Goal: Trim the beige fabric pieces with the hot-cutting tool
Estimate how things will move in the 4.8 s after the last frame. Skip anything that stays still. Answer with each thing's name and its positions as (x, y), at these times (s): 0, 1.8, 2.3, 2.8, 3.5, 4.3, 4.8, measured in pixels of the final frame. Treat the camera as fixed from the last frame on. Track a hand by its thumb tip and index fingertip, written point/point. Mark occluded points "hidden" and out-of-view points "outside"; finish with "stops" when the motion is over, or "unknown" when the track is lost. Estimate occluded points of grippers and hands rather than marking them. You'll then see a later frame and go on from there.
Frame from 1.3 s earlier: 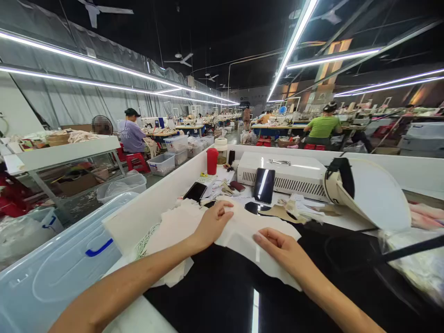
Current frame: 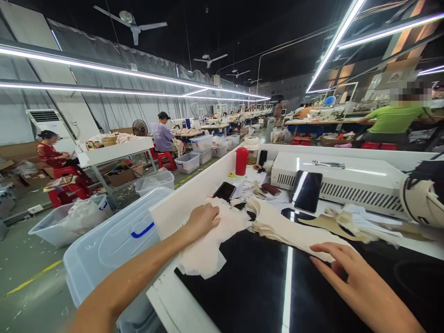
beige fabric piece: (212, 236) outside (272, 332) outside outside outside outside
left hand: (222, 221)/(217, 216) (324, 331)/(307, 314) outside outside outside stops

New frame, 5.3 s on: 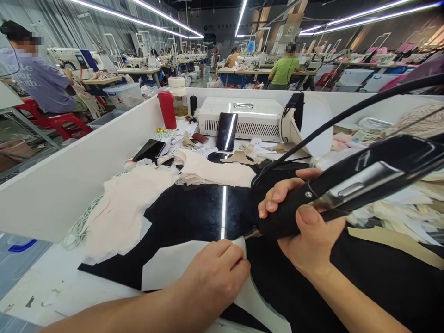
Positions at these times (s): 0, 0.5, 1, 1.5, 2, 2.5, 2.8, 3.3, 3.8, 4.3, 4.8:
beige fabric piece: (207, 268) (206, 268) (205, 268) (206, 269) (205, 270) (206, 269) (200, 252) (194, 244) stops
black hot-cutting tool: (347, 188) (344, 188) (348, 185) (346, 188) (343, 189) (338, 193) (372, 198) (411, 281) (431, 274) outside outside
left hand: (235, 262)/(238, 278) (236, 262)/(242, 269) (237, 261)/(242, 268) (238, 261)/(242, 266) (241, 260)/(245, 263) (240, 261)/(243, 264) (228, 242)/(232, 242) (260, 276)/(254, 273) (250, 268)/(246, 278) (253, 268)/(247, 278) (251, 268)/(251, 274)
right hand: (296, 203)/(300, 179) (295, 203)/(299, 179) (300, 201)/(305, 177) (290, 203)/(299, 182) (287, 203)/(294, 183) (281, 206)/(289, 184) (317, 211)/(326, 179) (403, 308)/(376, 232) (380, 289)/(369, 231) (353, 267)/(353, 220) (370, 277)/(364, 227)

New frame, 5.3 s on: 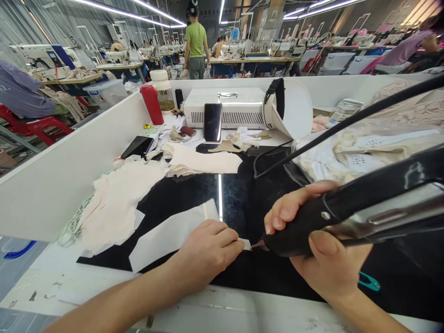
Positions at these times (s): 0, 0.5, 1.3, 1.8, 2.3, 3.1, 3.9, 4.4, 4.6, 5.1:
beige fabric piece: (185, 229) (187, 232) (188, 234) (188, 235) (186, 233) (188, 233) (200, 228) (211, 245) (210, 258) (209, 252)
black hot-cutting tool: (364, 209) (348, 219) (333, 196) (333, 197) (336, 200) (340, 215) (359, 190) (356, 149) (346, 157) (311, 170)
left hand: (238, 245)/(239, 248) (232, 243)/(234, 249) (232, 248)/(233, 253) (233, 248)/(234, 252) (228, 248)/(230, 254) (230, 246)/(232, 252) (225, 231)/(227, 235) (213, 233)/(213, 238) (215, 228)/(213, 232) (236, 241)/(238, 220)
right hand: (308, 228)/(311, 193) (319, 234)/(321, 196) (290, 213)/(298, 183) (280, 207)/(292, 185) (287, 211)/(299, 187) (305, 228)/(308, 193) (302, 209)/(318, 179) (285, 168)/(300, 161) (288, 170)/(295, 161) (269, 176)/(281, 164)

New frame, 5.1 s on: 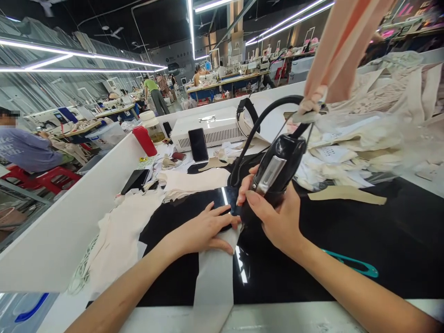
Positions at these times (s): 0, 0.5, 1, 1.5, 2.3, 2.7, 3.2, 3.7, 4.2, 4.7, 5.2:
beige fabric piece: (215, 273) (215, 274) (213, 276) (213, 277) (213, 277) (212, 277) (212, 278) (213, 279) (217, 286) (210, 259) (215, 266)
black hot-cutting tool: (272, 178) (270, 178) (266, 179) (269, 175) (265, 179) (264, 179) (262, 188) (261, 194) (261, 184) (261, 186) (264, 213)
left hand: (239, 255)/(238, 234) (233, 261)/(236, 234) (230, 263)/(235, 238) (230, 264)/(234, 239) (231, 263)/(235, 239) (229, 264)/(234, 239) (228, 262)/(237, 233) (226, 259)/(236, 233) (218, 261)/(224, 262) (204, 252)/(217, 253) (213, 236)/(223, 236)
right hand: (240, 189)/(250, 176) (235, 191)/(245, 180) (232, 193)/(242, 181) (232, 190)/(242, 179) (231, 193)/(242, 180) (231, 192)/(241, 182) (228, 201)/(238, 187) (225, 211)/(234, 197) (222, 202)/(236, 188) (225, 210)/(237, 188) (239, 227)/(250, 202)

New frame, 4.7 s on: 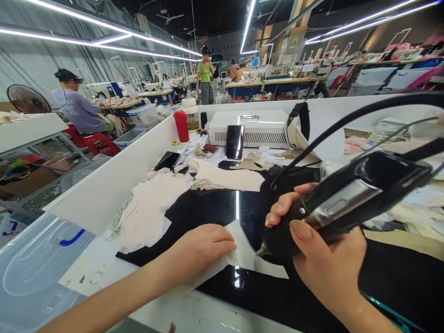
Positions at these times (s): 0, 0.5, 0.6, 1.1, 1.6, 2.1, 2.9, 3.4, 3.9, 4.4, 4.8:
beige fabric piece: (228, 255) (227, 263) (226, 262) (229, 262) (229, 265) (230, 266) (227, 265) (227, 263) (226, 263) (224, 253) (218, 251)
black hot-cutting tool: (343, 202) (348, 234) (344, 242) (325, 207) (307, 179) (314, 182) (332, 193) (335, 189) (331, 193) (383, 235) (404, 236)
left hand: (223, 247)/(237, 252) (232, 234)/(242, 238) (231, 235)/(240, 240) (233, 239)/(243, 241) (235, 238)/(245, 242) (234, 238)/(240, 244) (245, 248)/(244, 246) (245, 253)/(245, 255) (242, 257)/(244, 259) (251, 255)/(252, 259) (250, 261)/(250, 272)
right hand: (285, 214)/(295, 195) (303, 237)/(311, 214) (308, 242)/(315, 217) (296, 202)/(308, 182) (265, 183)/(278, 173) (267, 185)/(282, 175) (285, 194)/(301, 180) (278, 197)/(290, 184) (275, 199)/(286, 188) (331, 233)/(339, 211) (333, 243)/(342, 217)

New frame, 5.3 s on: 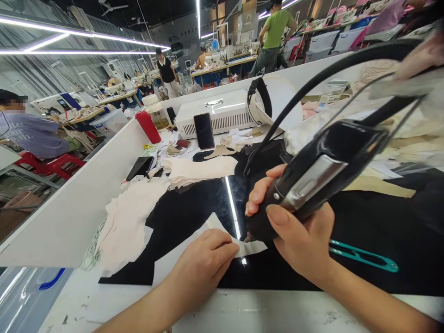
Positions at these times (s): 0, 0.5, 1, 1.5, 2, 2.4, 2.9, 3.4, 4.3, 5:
beige fabric piece: (203, 243) (202, 244) (204, 245) (204, 245) (204, 244) (209, 245) (205, 249) (204, 197) (204, 172) (204, 172)
black hot-cutting tool: (319, 180) (325, 188) (316, 185) (291, 178) (281, 174) (291, 149) (352, 136) hidden hidden hidden
left hand: (232, 250)/(240, 256) (238, 254)/(245, 256) (239, 256)/(245, 258) (233, 255)/(242, 254) (233, 255)/(242, 251) (222, 235)/(233, 236) (228, 234)/(226, 239) (190, 165)/(194, 158) (151, 184)/(146, 181) (152, 194)/(147, 190)
right hand: (262, 200)/(271, 180) (268, 214)/(272, 186) (264, 205)/(268, 184) (243, 199)/(251, 180) (234, 194)/(243, 177) (248, 181)/(264, 163) (267, 230)/(266, 237) (207, 197)/(215, 199) (217, 174)/(216, 171) (215, 195)/(213, 194)

